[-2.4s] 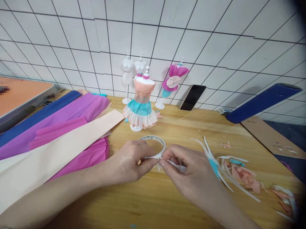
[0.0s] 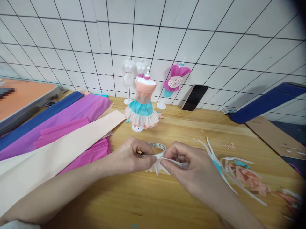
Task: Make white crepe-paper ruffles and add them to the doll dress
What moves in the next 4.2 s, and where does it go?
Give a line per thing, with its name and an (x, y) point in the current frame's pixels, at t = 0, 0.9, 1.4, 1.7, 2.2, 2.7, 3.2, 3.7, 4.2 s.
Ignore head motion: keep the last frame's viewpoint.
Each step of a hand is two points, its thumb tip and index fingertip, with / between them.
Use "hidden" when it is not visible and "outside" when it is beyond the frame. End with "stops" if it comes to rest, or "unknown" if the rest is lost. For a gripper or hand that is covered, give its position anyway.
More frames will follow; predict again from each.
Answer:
roll of double-sided tape: (153, 151) (152, 147) (152, 148) (153, 149) (153, 156) (150, 146) stops
white crepe-paper ruffle: (160, 165) (162, 164) (162, 165) (163, 165) (159, 170) (162, 159) (165, 160) (169, 161) (170, 159)
left hand: (155, 159)/(151, 169) (153, 159)/(146, 169) (154, 159)/(148, 169) (154, 162)/(146, 172) (158, 167)/(144, 172) (159, 156)/(147, 165) (159, 157)/(151, 165) (160, 160)/(153, 166) (159, 162)/(149, 170)
right hand: (163, 158)/(168, 166) (163, 158)/(167, 168) (164, 158)/(168, 168) (162, 159)/(170, 167) (161, 163)/(170, 166) (164, 156)/(163, 161) (166, 156)/(165, 166) (165, 155)/(167, 165) (163, 156)/(172, 165)

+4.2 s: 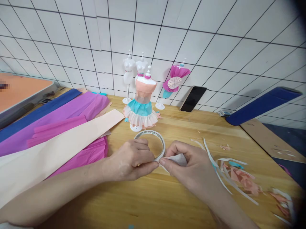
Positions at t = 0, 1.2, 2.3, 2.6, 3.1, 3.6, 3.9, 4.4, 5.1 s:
white crepe-paper ruffle: (168, 160) (162, 161) (163, 160) (164, 157) (162, 157) (160, 159) stops
left hand: (157, 163)/(147, 170) (157, 160)/(151, 167) (157, 163)/(144, 169) (156, 159)/(150, 165) (155, 157)/(150, 164) (155, 158)/(150, 164) (155, 158)/(149, 166) (157, 161)/(149, 168) (156, 156)/(147, 163)
right hand: (162, 157)/(170, 166) (165, 155)/(165, 164) (160, 155)/(167, 161) (165, 152)/(169, 162) (167, 153)/(166, 158) (166, 153)/(166, 162) (165, 153)/(165, 163) (164, 153)/(169, 165) (170, 149)/(174, 153)

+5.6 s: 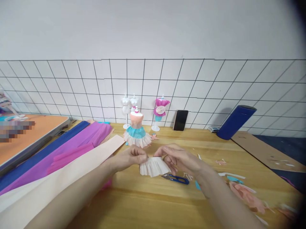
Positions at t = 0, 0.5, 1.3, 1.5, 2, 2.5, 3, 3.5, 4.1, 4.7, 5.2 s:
roll of double-sided tape: (151, 153) (156, 145) (159, 146) (158, 147) (163, 144) (161, 147) (159, 144) stops
white crepe-paper ruffle: (154, 167) (158, 156) (162, 158) (161, 157) (166, 157) (168, 158) (167, 157) (164, 158) stops
left hand: (147, 157)/(145, 168) (159, 143)/(148, 155) (162, 150)/(157, 157) (161, 149)/(156, 156) (162, 148)/(159, 155) (164, 152)/(161, 160) (163, 152)/(162, 157) (163, 151)/(162, 157) (163, 151)/(162, 157) (164, 152)/(162, 160) (165, 153)/(163, 160)
right hand: (160, 146)/(155, 159) (159, 146)/(157, 150) (160, 148)/(159, 152) (160, 145)/(158, 147) (166, 143)/(162, 133) unknown

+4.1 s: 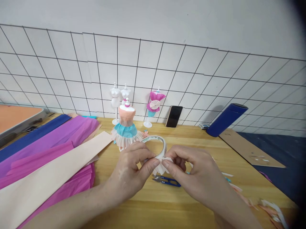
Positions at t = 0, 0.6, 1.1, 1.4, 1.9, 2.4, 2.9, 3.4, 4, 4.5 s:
roll of double-sided tape: (153, 148) (153, 150) (154, 150) (153, 151) (152, 149) (150, 147) (149, 145) (150, 157) (154, 153) (144, 172)
white crepe-paper ruffle: (161, 167) (160, 171) (161, 169) (156, 169) (153, 165) (153, 164) (154, 163) (151, 170) (155, 163) (149, 187)
left hand: (158, 158)/(156, 165) (159, 159)/(157, 169) (160, 162)/(157, 170) (158, 158)/(153, 167) (154, 155)/(152, 162) (155, 155)/(152, 163) (155, 157)/(154, 162) (157, 161)/(144, 169) (150, 146)/(149, 156) (113, 129)/(111, 126)
right hand: (166, 160)/(172, 172) (166, 163)/(170, 175) (164, 160)/(170, 170) (161, 159)/(171, 165) (161, 157)/(167, 168) (160, 156)/(165, 167) (153, 156)/(161, 157) (164, 147)/(159, 156) (161, 152)/(168, 166) (157, 176)/(165, 180)

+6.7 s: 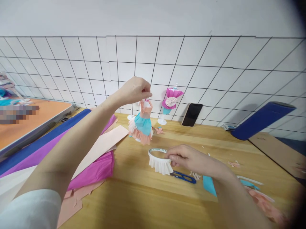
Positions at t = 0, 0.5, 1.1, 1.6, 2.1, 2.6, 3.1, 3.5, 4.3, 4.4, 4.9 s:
roll of double-sided tape: (160, 155) (159, 157) (138, 165) (141, 167) (143, 168) stops
white crepe-paper ruffle: (161, 165) (162, 167) (136, 177) (139, 185) stops
long cream crepe-paper strip: (91, 154) (91, 154) (91, 154) (91, 154) (91, 154) (63, 177) (59, 174) (58, 175) (64, 163) stops
left hand: (148, 94)/(146, 98) (149, 94)/(149, 98) (148, 96)/(150, 94) (148, 96)/(149, 99) (146, 93)/(144, 98) (107, 153)/(104, 151) (95, 142)/(91, 149) (95, 142)/(93, 147) (131, 125)/(124, 119) (130, 133)/(128, 133) (138, 132)/(137, 132)
right hand: (169, 158)/(168, 166) (172, 160)/(168, 167) (154, 173)/(142, 175) (158, 173)/(148, 176) (153, 169)/(148, 173) (160, 155)/(158, 158) (155, 160)/(152, 164) (154, 144)/(154, 143) (151, 128)/(154, 121) (154, 123)/(157, 115) (153, 105)/(152, 99)

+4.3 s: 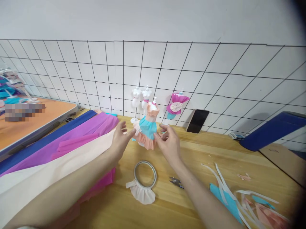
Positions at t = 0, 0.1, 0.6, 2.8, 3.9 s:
left hand: (135, 129)/(128, 123) (134, 137)/(131, 136) (141, 137)/(140, 136) (148, 138)/(143, 144) (145, 137)/(147, 131)
right hand: (156, 133)/(159, 126) (159, 128)/(162, 120) (159, 110)/(158, 103) (153, 135)/(155, 129) (153, 135)/(154, 128)

